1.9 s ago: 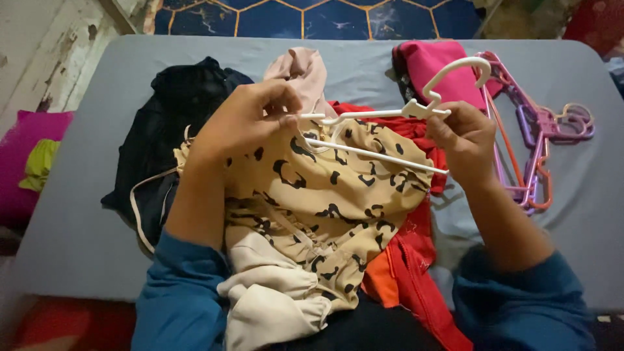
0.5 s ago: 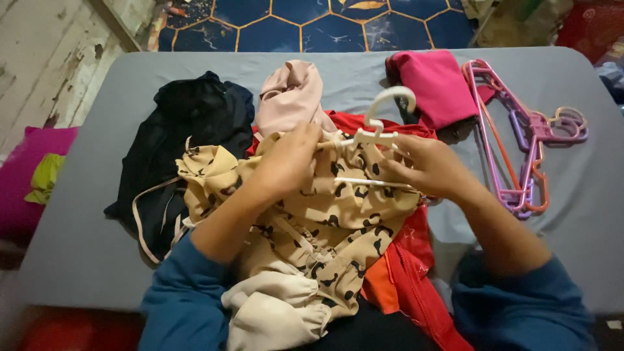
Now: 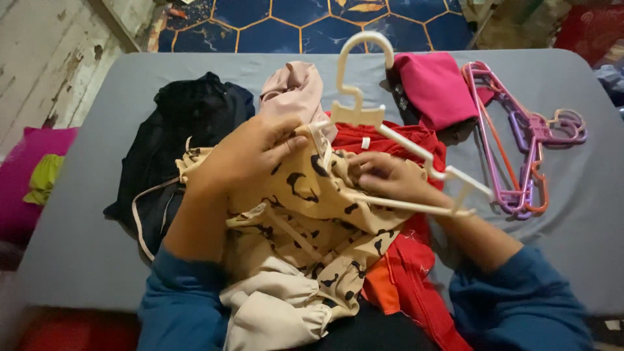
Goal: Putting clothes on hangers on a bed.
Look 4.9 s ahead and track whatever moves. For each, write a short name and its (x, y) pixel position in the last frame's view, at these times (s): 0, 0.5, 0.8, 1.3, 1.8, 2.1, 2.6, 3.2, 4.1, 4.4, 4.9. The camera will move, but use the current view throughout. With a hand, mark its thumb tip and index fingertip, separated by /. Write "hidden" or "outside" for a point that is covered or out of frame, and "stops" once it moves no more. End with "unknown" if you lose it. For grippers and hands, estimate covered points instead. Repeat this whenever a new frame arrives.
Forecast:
white plastic hanger: (359, 137) (345, 120) (324, 93) (330, 67) (324, 73) (317, 74) (352, 116) (324, 106) (197, 57) (210, 74) (208, 76)
tan leopard-print dress: (307, 222) (304, 218) (307, 204) (323, 200) (325, 197) (325, 197) (316, 209) (309, 210) (279, 173) (276, 176) (268, 180)
left hand: (305, 143)/(304, 137) (296, 131)/(290, 128) (277, 119)/(272, 116) (285, 107)/(281, 109) (284, 97)/(284, 76) (276, 99)/(280, 83) (313, 126)/(311, 120) (302, 109)/(293, 102) (175, 63)/(170, 65) (186, 87)/(174, 71) (207, 178)/(207, 174)
right hand: (362, 183)/(350, 164) (362, 205)/(339, 177) (379, 176)/(371, 164) (442, 127)/(444, 119) (438, 127)/(436, 121) (456, 123)/(455, 117) (379, 149)/(382, 126) (382, 149)/(395, 116) (374, 153)/(377, 138) (370, 154)/(372, 140) (374, 149)/(377, 134)

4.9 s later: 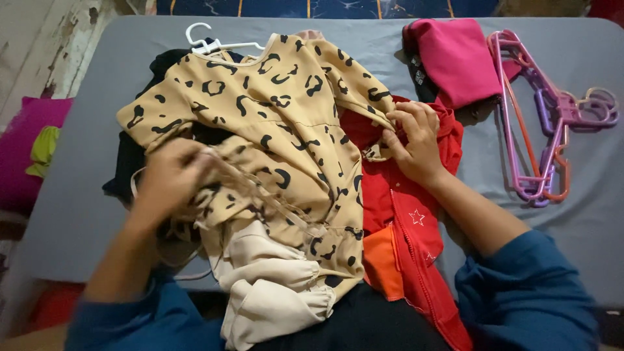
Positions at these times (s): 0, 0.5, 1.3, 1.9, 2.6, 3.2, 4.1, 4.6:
tan leopard-print dress: (273, 161) (178, 157) (178, 152) stops
left hand: (210, 157)/(210, 153) (61, 150)/(60, 148) (305, 176)/(320, 167) (286, 141)/(282, 131) (309, 153)/(318, 133) stops
right hand: (386, 132)/(390, 116) (393, 127)/(395, 106) (365, 201)/(349, 185) (376, 146)/(378, 115) stops

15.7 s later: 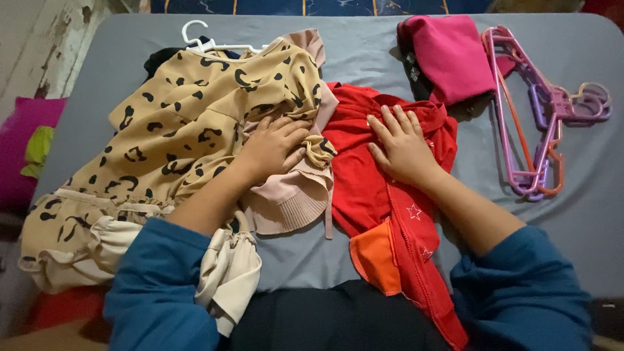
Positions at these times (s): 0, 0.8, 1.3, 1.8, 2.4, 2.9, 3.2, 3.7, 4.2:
tan leopard-print dress: (175, 154) (166, 156) (149, 160) stops
pale pink garment: (290, 178) (277, 140) (264, 127) (268, 118) (259, 105) stops
pink plastic hanger: (536, 105) (536, 105) (538, 105) (536, 109) (545, 107) (564, 66) (443, 102) (379, 156) (379, 156)
left hand: (304, 153)/(310, 133) (231, 119)/(255, 107) (199, 112)/(206, 109) (313, 181)/(329, 168) (282, 132)/(276, 105) (282, 139)/(288, 106) (281, 141)/(286, 110) (282, 136)/(286, 104) (282, 137)/(288, 105)
right hand: (370, 146)/(371, 116) (540, 78)/(552, 68) (535, 129)/(561, 109) (553, 123)/(564, 110) (566, 118)/(582, 101) (580, 75)/(587, 51) (465, 88)/(469, 69) (383, 137)/(383, 123) (383, 137)/(382, 123)

